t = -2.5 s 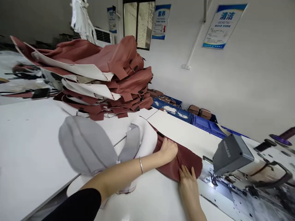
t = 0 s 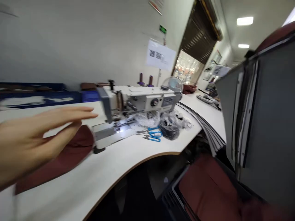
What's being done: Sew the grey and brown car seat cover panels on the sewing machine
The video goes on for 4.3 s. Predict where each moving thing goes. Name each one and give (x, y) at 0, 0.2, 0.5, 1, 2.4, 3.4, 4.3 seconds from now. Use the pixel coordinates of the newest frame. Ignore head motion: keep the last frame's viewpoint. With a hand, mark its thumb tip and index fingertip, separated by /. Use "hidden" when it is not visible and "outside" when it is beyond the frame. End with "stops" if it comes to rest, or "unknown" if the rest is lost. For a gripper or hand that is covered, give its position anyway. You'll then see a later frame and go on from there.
brown seat cover panel: (65, 157) (65, 157) (65, 157) (65, 157) (106, 142) (88, 136) (84, 135)

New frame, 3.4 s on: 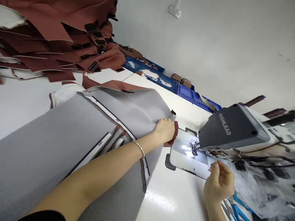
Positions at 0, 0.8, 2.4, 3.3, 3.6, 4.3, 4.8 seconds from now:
grey seat cover panel with white strips: (92, 147) (107, 139) stops
blue thread snips: (237, 212) (237, 212) (237, 212) (237, 212) (226, 213) (202, 182) (212, 171)
left hand: (171, 130)/(170, 127) (195, 151)/(195, 152) (179, 161)/(183, 162) (202, 202)/(195, 199) (192, 176)/(188, 179) (189, 173)/(189, 174) (190, 166)/(189, 168)
right hand: (215, 164)/(218, 163) (200, 160)/(196, 165) unknown

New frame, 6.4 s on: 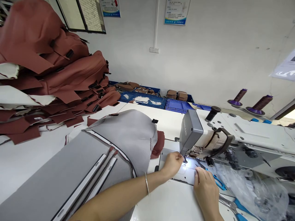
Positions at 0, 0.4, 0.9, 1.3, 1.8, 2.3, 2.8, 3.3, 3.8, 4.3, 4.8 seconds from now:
left hand: (182, 158)/(184, 160) (185, 157)/(185, 161) (182, 157)/(183, 160) (189, 174)/(195, 170) (181, 160)/(181, 163) (181, 159)/(178, 165) (181, 159)/(178, 165) (180, 160)/(179, 165) (181, 161)/(181, 163) stops
right hand: (197, 173)/(196, 170) (194, 164)/(194, 162) (191, 162)/(189, 164) (191, 173)/(189, 174) (193, 169)/(191, 168) (192, 169)/(191, 168) (192, 169)/(190, 168) (192, 170)/(190, 169) (193, 167)/(192, 165) (187, 160)/(188, 163) (187, 160)/(188, 163)

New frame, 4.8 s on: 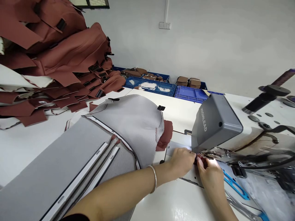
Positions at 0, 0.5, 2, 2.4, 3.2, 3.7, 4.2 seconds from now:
brown seat cover panel: (165, 135) (165, 135) (168, 128) (168, 131) (192, 174) (194, 172) (195, 172)
grey seat cover panel with white strips: (104, 152) (104, 152) (92, 164) (101, 157) (107, 165) (115, 162) (121, 160)
blue thread snips: (234, 184) (234, 184) (232, 199) (239, 211) stops
left hand: (192, 158)/(191, 160) (193, 158)/(193, 162) (169, 150)/(167, 150) (163, 138)/(160, 128) (178, 193)/(181, 184) (195, 178)/(187, 173) (196, 176)/(191, 173)
right hand: (199, 157)/(199, 159) (197, 172)/(195, 171) (230, 200)/(231, 196) (180, 172)/(168, 159) (184, 207)/(178, 192) (187, 202)/(181, 188) (190, 191)/(182, 183)

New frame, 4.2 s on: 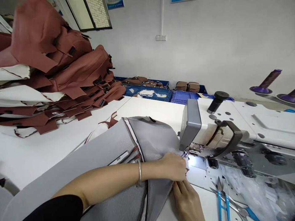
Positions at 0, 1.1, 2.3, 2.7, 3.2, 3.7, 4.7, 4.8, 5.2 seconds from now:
brown seat cover panel: (186, 171) hidden hidden hidden (183, 163) (172, 195) (165, 215) (166, 213) (169, 203)
grey seat cover panel with white strips: (119, 161) (119, 166) (118, 162) (120, 160) (111, 176) (118, 181) (125, 161) (125, 160) (127, 156)
left hand: (184, 173)/(181, 171) (182, 176)/(182, 174) (183, 174)/(180, 173) (184, 170)/(182, 170) (179, 171)/(177, 164) (178, 168)/(181, 167) (184, 180)/(180, 181) (184, 180)/(180, 181) (183, 171)/(181, 172)
right hand: (177, 186)/(172, 181) (177, 191)/(173, 187) (176, 188)/(171, 177) (179, 184)/(174, 172) (156, 183)/(152, 175) unknown

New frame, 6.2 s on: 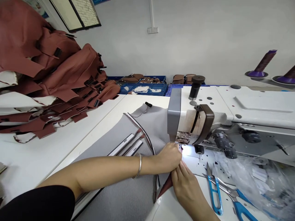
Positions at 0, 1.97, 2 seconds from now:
brown seat cover panel: (166, 185) (156, 211) (156, 211)
grey seat cover panel with white strips: (124, 152) (105, 188) (104, 188)
left hand: (178, 158)/(175, 159) (166, 181)/(175, 162) (166, 179)/(175, 160)
right hand: (176, 176)/(169, 165) (176, 193)/(172, 183) (176, 193)/(172, 182)

